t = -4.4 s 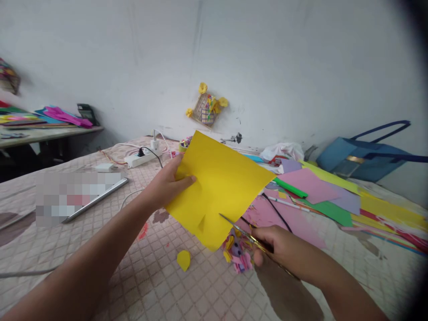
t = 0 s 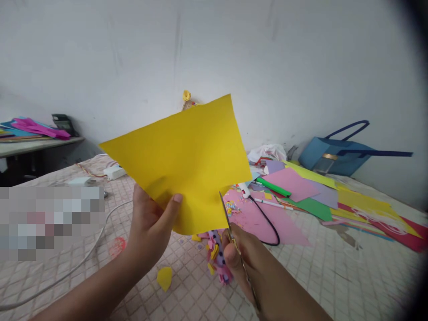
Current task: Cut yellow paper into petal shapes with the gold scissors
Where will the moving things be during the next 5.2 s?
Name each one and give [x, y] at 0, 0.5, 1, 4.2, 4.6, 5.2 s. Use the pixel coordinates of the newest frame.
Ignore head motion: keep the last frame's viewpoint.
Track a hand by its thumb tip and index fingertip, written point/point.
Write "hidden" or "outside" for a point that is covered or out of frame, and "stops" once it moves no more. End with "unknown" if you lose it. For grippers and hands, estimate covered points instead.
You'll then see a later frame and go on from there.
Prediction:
gold scissors: [234, 243] [233, 242] [232, 241] [288, 215] [283, 214] [253, 227]
large yellow paper sheet: [189, 165] [190, 164] [188, 159] hidden hidden [165, 192]
small yellow paper square: hidden hidden hidden [236, 225] [233, 227] [217, 255]
right hand: [221, 247]/[220, 256] [219, 249]/[222, 253] [218, 246]/[218, 245] [247, 216]/[259, 216] [242, 220]/[255, 218] [223, 242]/[230, 235]

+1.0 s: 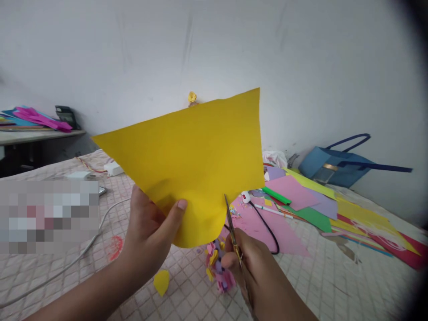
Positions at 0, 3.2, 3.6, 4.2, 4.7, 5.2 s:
gold scissors: [235, 247] [294, 225] [288, 223] [257, 234] [268, 228] [240, 237]
large yellow paper sheet: [197, 160] hidden hidden [169, 193] stops
small yellow paper square: hidden [240, 231] [236, 232] [219, 261] [214, 226] [197, 203]
right hand: [222, 252]/[220, 251] [251, 223]/[263, 223] [246, 226]/[258, 224] [225, 248]/[232, 241] [231, 231]/[241, 229] [220, 235]/[224, 245]

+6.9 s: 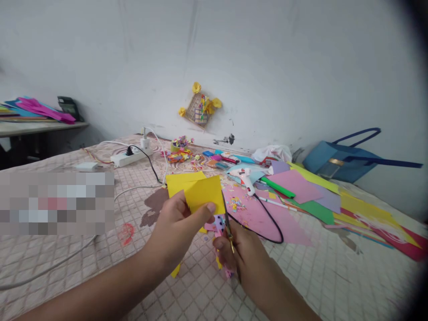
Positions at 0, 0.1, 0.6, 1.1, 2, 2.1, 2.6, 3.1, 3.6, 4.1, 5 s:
gold scissors: [230, 234] [230, 234] [233, 232] [273, 220] [261, 219] [261, 219] [254, 218] [253, 219] [247, 221] [263, 214] [256, 214]
small yellow paper square: [205, 195] [205, 195] [209, 198] [229, 216] [230, 228] [230, 229] [229, 233] [230, 234] [226, 236] [236, 227] [228, 223]
left hand: [214, 204]/[211, 202] [213, 204]/[211, 202] [217, 209]/[214, 205] [229, 227]/[229, 222] [216, 206]/[212, 215] [219, 215]/[213, 220] [210, 203]/[205, 209] [214, 218]/[206, 225] [214, 220]/[207, 227] [203, 193]/[194, 210] [223, 219]/[221, 213]
right hand: [212, 238]/[214, 240] [211, 238]/[214, 241] [217, 238]/[222, 243] [237, 224]/[238, 222] [235, 228]/[236, 233] [234, 230]/[235, 234] [234, 231]/[236, 234] [235, 233]/[236, 238] [232, 242]/[234, 247] [242, 227]/[244, 235] [244, 209]/[225, 226]

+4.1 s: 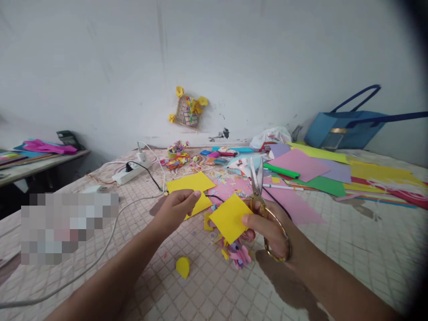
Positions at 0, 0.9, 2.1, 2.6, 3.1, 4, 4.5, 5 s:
gold scissors: [259, 201] [252, 202] [253, 202] [264, 195] [263, 194] [267, 191] [278, 186] [304, 179]
large yellow paper sheet: [191, 185] [191, 185] [191, 185] [191, 185] [191, 185] [205, 170] [236, 185] [261, 176]
small yellow paper square: [231, 218] [221, 217] [214, 209] [193, 192] hidden hidden [202, 156] [202, 156]
left hand: [199, 193]/[193, 210] [219, 214]/[217, 208] [219, 214]/[219, 217] [198, 192]/[195, 200] [210, 158]/[208, 154] [203, 175]/[198, 170] [228, 179]/[231, 171] [218, 182]/[224, 177]
right hand: [240, 218]/[244, 225] [238, 199]/[225, 220] [226, 221]/[229, 219] [238, 203]/[242, 209] [244, 200]/[250, 202] [238, 201]/[245, 198] [248, 192]/[247, 188] [266, 184]/[265, 175]

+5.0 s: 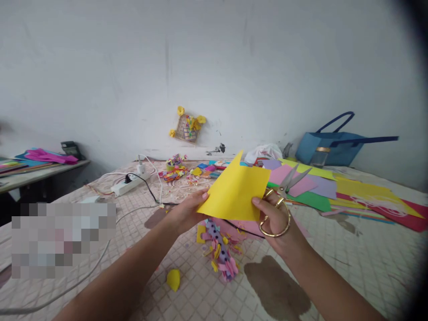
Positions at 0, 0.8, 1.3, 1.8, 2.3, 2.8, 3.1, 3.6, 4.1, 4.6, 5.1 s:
gold scissors: [281, 194] [250, 209] [244, 226] [239, 221] [238, 215] [240, 210] [241, 209] [243, 209] [245, 209] [250, 215] [248, 211]
large yellow paper sheet: [237, 192] [181, 157] [207, 174] [193, 167] [200, 173] [202, 164] [204, 164] [204, 166] [206, 169] [210, 176] [209, 176]
left hand: [209, 195]/[216, 190] [176, 173]/[177, 159] [192, 185]/[193, 178] [187, 182]/[188, 170] [189, 186]/[192, 180] [193, 192]/[200, 187] [197, 192]/[204, 188] [199, 195]/[208, 192] [202, 198]/[211, 198] [203, 200]/[212, 203] [204, 199]/[211, 205]
right hand: [251, 198]/[250, 189] [236, 210]/[242, 221] [225, 223]/[235, 228] [224, 225]/[229, 230] [226, 219]/[236, 235] [228, 215]/[237, 233] [231, 214]/[238, 231] [234, 211]/[241, 230] [236, 210]/[241, 228] [237, 209]/[243, 228] [234, 212]/[243, 227]

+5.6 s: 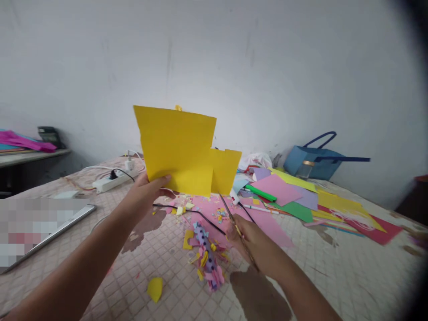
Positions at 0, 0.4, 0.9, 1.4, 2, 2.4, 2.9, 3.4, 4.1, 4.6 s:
gold scissors: [242, 227] [245, 235] [239, 232] [235, 228] [234, 230] [234, 234] [233, 233] [235, 232] [234, 227] [237, 218]
large yellow paper sheet: [183, 152] [182, 172] [188, 180] [188, 180] [191, 181] [196, 187] [195, 186] [173, 161] [166, 196] [166, 196]
small yellow paper square: hidden hidden hidden hidden [205, 222] [208, 227] [207, 227] [193, 253] [192, 243] [202, 208]
pink, purple and yellow paper craft: [207, 255] [207, 255] [207, 255] [207, 255] [207, 255] [207, 255] [207, 255] [207, 255] [204, 261] [205, 240]
left hand: [174, 179]/[176, 174] [171, 178]/[170, 173] [177, 182]/[176, 179] [176, 183]/[177, 182] [177, 186]/[179, 183] [181, 188]/[182, 183] [180, 188]/[181, 183] [165, 179]/[165, 179] [195, 253]/[205, 240] [204, 207]/[200, 212]

